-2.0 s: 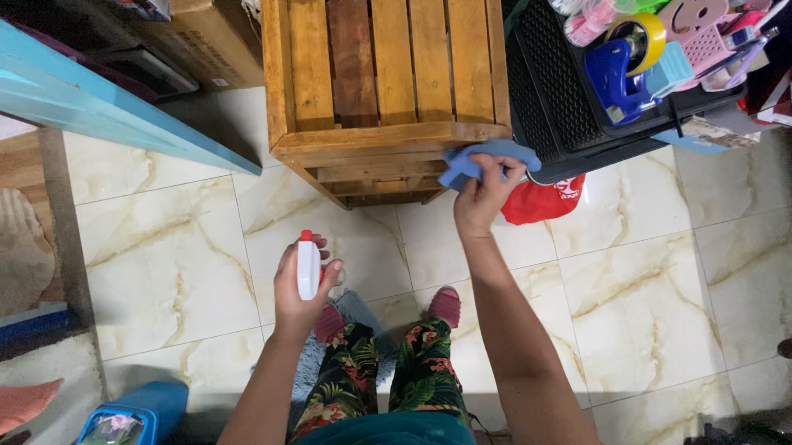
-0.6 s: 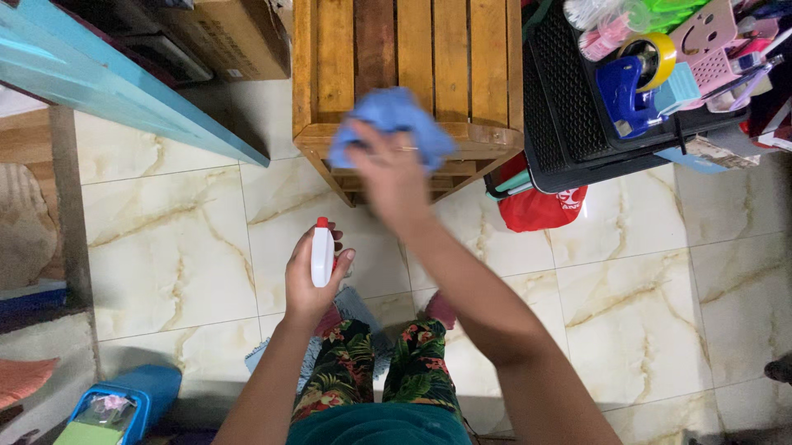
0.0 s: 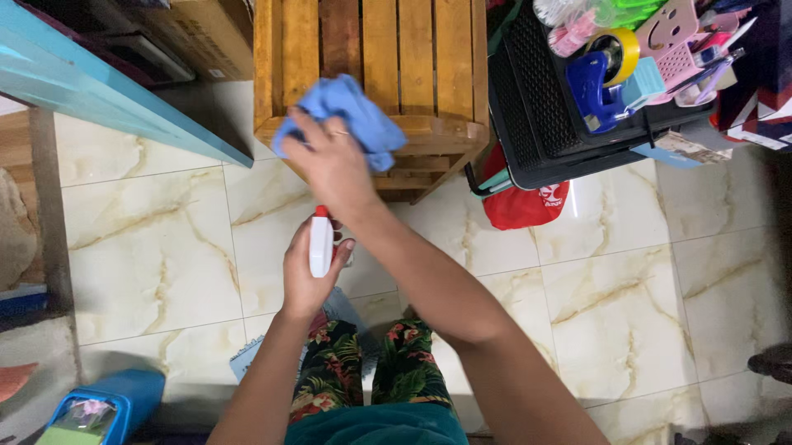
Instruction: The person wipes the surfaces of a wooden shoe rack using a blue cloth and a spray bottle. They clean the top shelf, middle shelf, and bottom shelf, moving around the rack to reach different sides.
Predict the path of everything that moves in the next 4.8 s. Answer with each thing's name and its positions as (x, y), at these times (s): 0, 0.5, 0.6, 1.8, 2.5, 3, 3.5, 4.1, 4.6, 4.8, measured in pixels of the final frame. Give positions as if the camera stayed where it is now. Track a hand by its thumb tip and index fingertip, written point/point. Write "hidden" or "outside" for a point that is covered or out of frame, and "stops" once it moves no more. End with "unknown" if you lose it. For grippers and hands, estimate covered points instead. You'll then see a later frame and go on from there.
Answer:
blue cloth: (344, 119) (474, 142) (473, 140) (405, 121) (405, 203) (306, 182) (312, 174) (381, 171) (339, 179) (410, 182)
white spray bottle with red nozzle: (321, 242) (329, 245) (330, 244) (297, 235) (297, 236) (283, 238) (278, 243) (279, 240) (261, 247) (271, 248)
left hand: (350, 244)/(329, 215) (358, 245)/(338, 218) (358, 245)/(337, 218) (323, 236)/(305, 210) (322, 237)/(309, 208) (312, 237)/(299, 213) (305, 240)/(290, 214) (303, 240)/(293, 216) (288, 246)/(273, 222) (297, 247)/(283, 223)
right hand: (308, 159)/(296, 145) (473, 165)/(468, 148) (466, 165)/(462, 148) (382, 152)/(368, 143) (420, 192)/(426, 187) (339, 169)/(338, 162) (337, 160)/(338, 157) (405, 161)/(398, 155) (364, 165)/(364, 155) (432, 168)/(430, 160)

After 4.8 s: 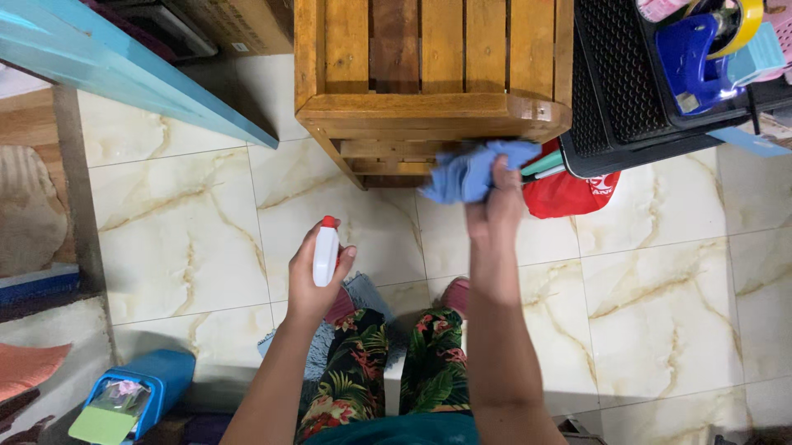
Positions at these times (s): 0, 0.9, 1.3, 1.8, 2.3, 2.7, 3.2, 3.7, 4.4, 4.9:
blue cloth: (476, 172) (440, 166) (489, 166) (480, 164) (479, 166) (418, 162) (378, 152) (367, 150) (377, 157) (406, 174)
white spray bottle with red nozzle: (325, 252) (339, 242) (356, 245) (378, 241) (384, 242) (357, 239) (332, 233) (329, 231) (323, 232) (332, 214)
left hand: (353, 250)/(337, 223) (365, 245)/(351, 217) (381, 250)/(367, 219) (402, 246)/(389, 216) (407, 247)/(393, 215) (384, 242)/(369, 214) (357, 232)/(339, 207) (354, 231)/(337, 205) (350, 231)/(331, 203) (360, 216)/(337, 183)
right hand: (504, 156)/(501, 146) (425, 172)/(415, 150) (476, 174)/(489, 140) (478, 184)/(489, 148) (483, 168)/(488, 144) (417, 175)/(414, 149) (359, 157)/(346, 131) (355, 148)/(355, 126) (360, 172)/(348, 146) (365, 191)/(354, 165)

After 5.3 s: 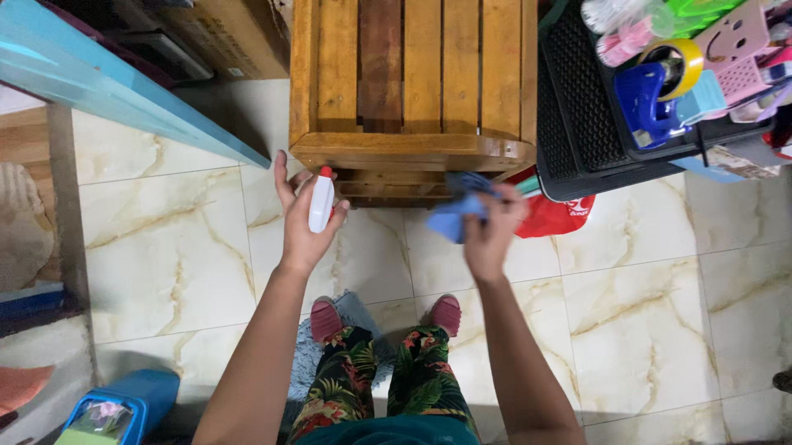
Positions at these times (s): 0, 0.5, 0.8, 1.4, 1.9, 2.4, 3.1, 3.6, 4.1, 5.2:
blue cloth: (460, 208) (469, 202) (486, 194) (470, 55) (464, 38) (407, 50) (408, 57) (391, 53) (411, 104) (429, 114)
white spray bottle with red nozzle: (321, 201) (329, 200) (343, 198) (307, 55) (328, 99) (319, 97) (316, 105) (336, 122) stops
wooden shoe rack: (413, 105) (408, 108) (423, 92) (393, 34) (382, 31) (392, 27) (397, 29) (389, 37) stops
left hand: (342, 209)/(330, 181) (348, 204)/(331, 176) (362, 200)/(346, 167) (326, 82)/(305, 31) (337, 125)/(323, 57) (332, 119)/(316, 50) (325, 125)/(309, 54) (341, 141)/(316, 71) stops
right hand: (469, 214)/(476, 196) (484, 191)/(489, 177) (499, 180)/(504, 168) (486, 44)/(500, 22) (488, 30)/(501, 0) (387, 71)/(374, 51) (384, 85)/(377, 71) (368, 93)/(361, 72) (417, 101)/(447, 85) (439, 128)/(449, 100)

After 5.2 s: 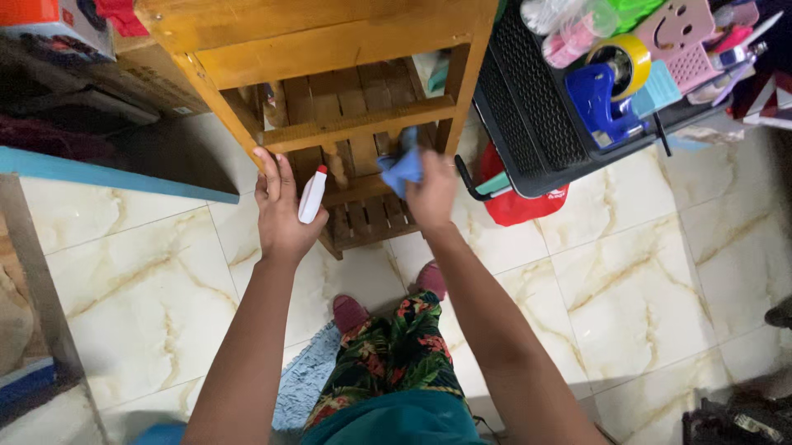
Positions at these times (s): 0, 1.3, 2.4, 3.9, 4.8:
blue cloth: (402, 167) (419, 123) (301, 145) (318, 133) (320, 147)
white spray bottle with red nozzle: (312, 197) (310, 199) (288, 197) (289, 195) (284, 205)
wooden shoe rack: (349, 105) (344, 103) (367, 105) (368, 100) (362, 105)
left hand: (320, 212)/(281, 152) (320, 216)/(281, 160) (304, 211)/(282, 163) (304, 214)/(266, 147) (296, 213)/(259, 153)
right hand: (414, 178)/(419, 151) (443, 138)/(441, 98) (304, 154)/(278, 137) (304, 158)/(289, 129) (310, 176)/(278, 158)

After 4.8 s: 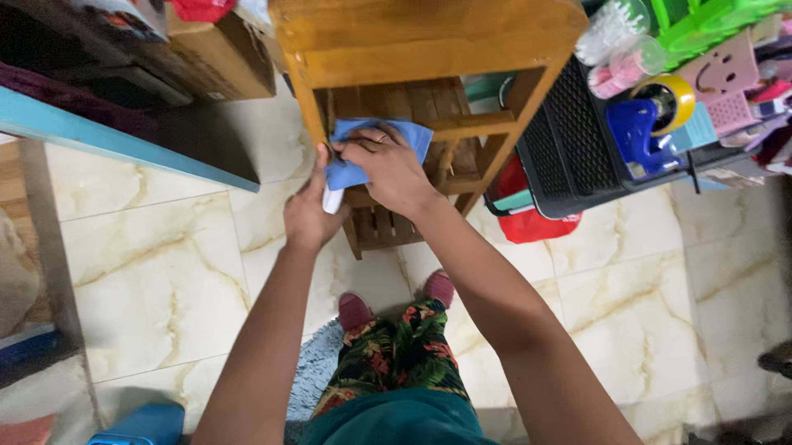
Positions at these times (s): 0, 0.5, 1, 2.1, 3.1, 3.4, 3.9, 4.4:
blue cloth: (381, 146) (478, 132) (478, 136) (481, 140) (476, 141) (447, 177) (449, 188) (443, 203)
white spray bottle with red nozzle: (333, 198) (337, 190) (416, 173) stops
wooden shoe rack: (418, 109) (409, 111) (399, 105) (403, 99) (406, 104) stops
left hand: (342, 207)/(316, 146) (343, 209)/(314, 146) (413, 180)/(401, 129) (411, 190)/(405, 130) stops
right hand: (367, 172)/(341, 152) (474, 143)/(484, 110) (479, 152)/(481, 122) (486, 167)/(495, 131) (487, 161)/(496, 131) (448, 180)/(462, 153) (440, 194)/(462, 170) (449, 217)/(453, 180)

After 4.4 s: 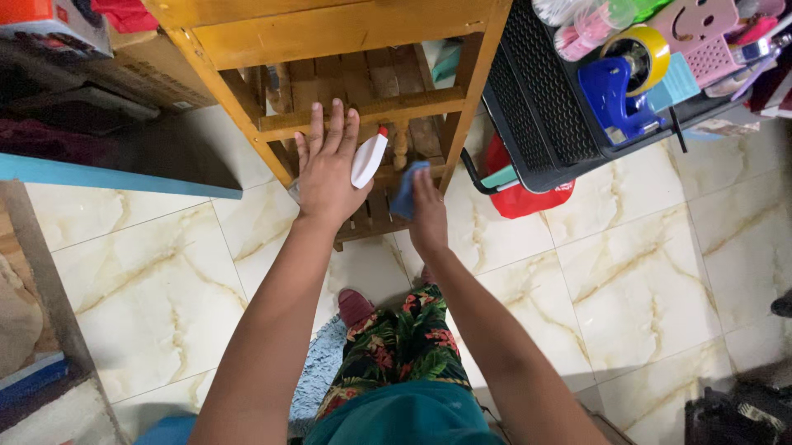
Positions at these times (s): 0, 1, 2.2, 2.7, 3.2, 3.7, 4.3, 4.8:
blue cloth: (410, 189) (383, 186) (434, 126) (434, 129) (436, 128) (438, 124) (410, 166) (408, 177)
white spray bottle with red nozzle: (369, 159) (369, 162) (384, 196) (395, 200) (386, 197) (365, 186) (348, 170) (352, 172)
wooden shoe rack: (353, 89) (353, 92) (359, 108) (354, 116) (359, 112) (364, 106) (357, 105) (357, 108)
left hand: (365, 176)/(352, 111) (370, 171)/(355, 110) (400, 205)/(383, 178) (409, 213)/(394, 192) (399, 208)/(385, 188) (375, 194)/(365, 157) (346, 182)/(335, 129) (349, 180)/(335, 131)
right hand: (418, 203)/(417, 165) (380, 203)/(397, 166) (455, 146)/(430, 100) (461, 143)/(423, 104) (461, 142)/(422, 101) (462, 145)/(429, 97) (413, 172)/(430, 140) (418, 183)/(423, 152)

